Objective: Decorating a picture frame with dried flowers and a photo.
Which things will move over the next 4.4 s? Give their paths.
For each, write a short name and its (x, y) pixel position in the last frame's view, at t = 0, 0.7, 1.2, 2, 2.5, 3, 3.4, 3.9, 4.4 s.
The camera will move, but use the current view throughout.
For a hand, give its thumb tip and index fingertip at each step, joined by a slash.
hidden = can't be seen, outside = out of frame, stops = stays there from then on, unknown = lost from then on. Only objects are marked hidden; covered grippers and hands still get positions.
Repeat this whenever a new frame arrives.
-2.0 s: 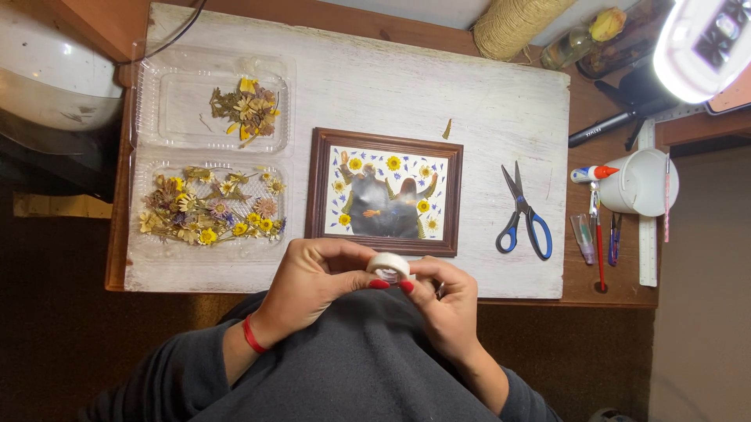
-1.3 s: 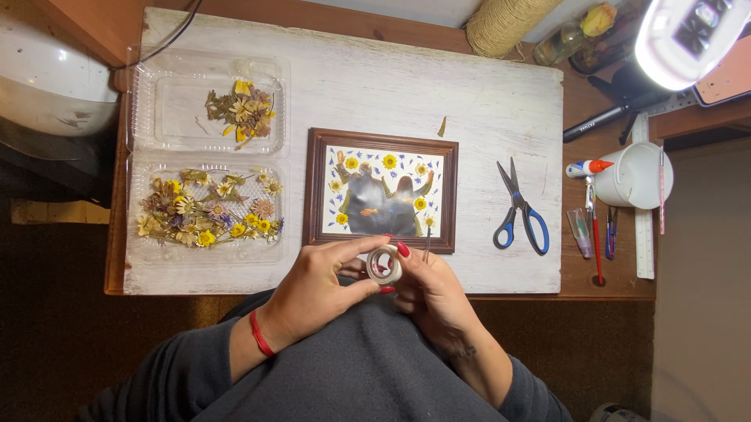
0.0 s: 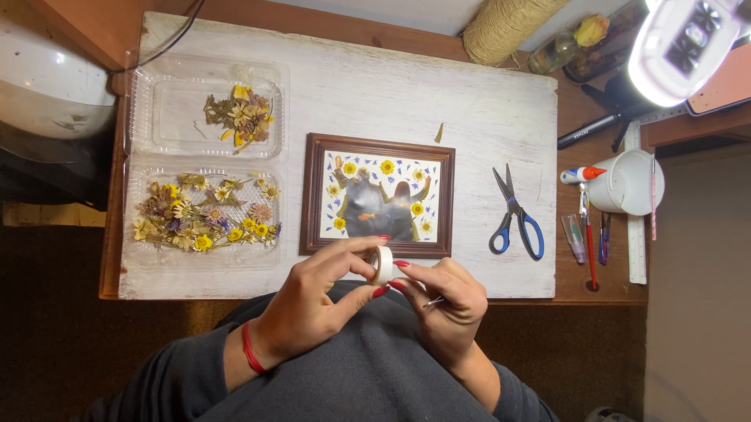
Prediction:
metal tweezers: (433, 302) (421, 304) (414, 320) (404, 319) (410, 313) (407, 316) (411, 316) (397, 321) (401, 322)
left hand: (375, 293)/(371, 279) (377, 292)/(378, 268) (375, 296)/(364, 260) (374, 300)/(356, 276) (375, 303)/(371, 260) (375, 301)/(366, 264) (376, 301)/(364, 270) (376, 299)/(359, 278) (376, 304)/(372, 260)
right hand: (396, 283)/(404, 266) (396, 282)/(400, 273) (394, 287)/(399, 271) (393, 293)/(393, 278) (385, 289)/(398, 276) (380, 293)/(400, 286) (388, 294)/(398, 281) (385, 290)/(397, 285) (381, 295)/(391, 286)

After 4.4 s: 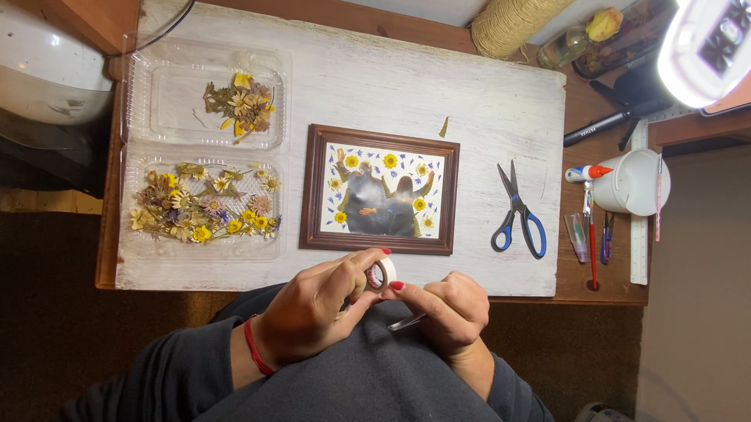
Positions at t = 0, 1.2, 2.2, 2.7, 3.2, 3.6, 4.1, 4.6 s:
metal tweezers: (407, 322) (418, 308) (464, 218) (459, 220) (468, 235) stops
left hand: (380, 303)/(378, 259) (385, 301)/(394, 274) (380, 288)/(390, 264) (379, 288)/(391, 258) (386, 298)/(389, 252) (385, 301)/(392, 262) stops
right hand: (385, 293)/(397, 285) (392, 283)/(416, 281) (470, 224)/(464, 235) (464, 226)/(471, 220) (420, 279)/(422, 268) (410, 276)/(412, 272) stops

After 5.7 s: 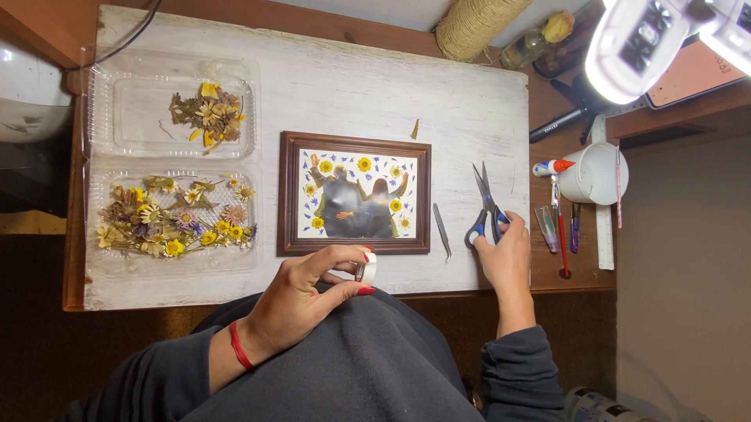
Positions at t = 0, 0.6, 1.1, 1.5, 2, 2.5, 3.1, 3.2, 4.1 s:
white tape roll: (366, 270) (364, 267) (364, 270) (364, 273) (365, 276) (364, 276) (363, 272) (363, 272) (350, 116)
blue and black scissors: (489, 206) (441, 275) (434, 277) (432, 279) (424, 279) (423, 278) (423, 274) (421, 275) (513, 201)
left hand: (364, 292)/(369, 258) (361, 288)/(366, 257) (361, 290)/(370, 256) (361, 291)/(371, 265) (361, 297)/(373, 271) (359, 294)/(374, 271) (357, 289)/(370, 266) (355, 288)/(370, 263) (350, 128)/(357, 100)
right hand: (477, 238)/(511, 213) (466, 311)/(456, 260) (465, 307)/(452, 263) (466, 308)/(449, 265) (460, 310)/(441, 265) (459, 307)/(439, 265) (460, 297)/(439, 266) (458, 301)/(437, 265) (496, 227)/(526, 207)

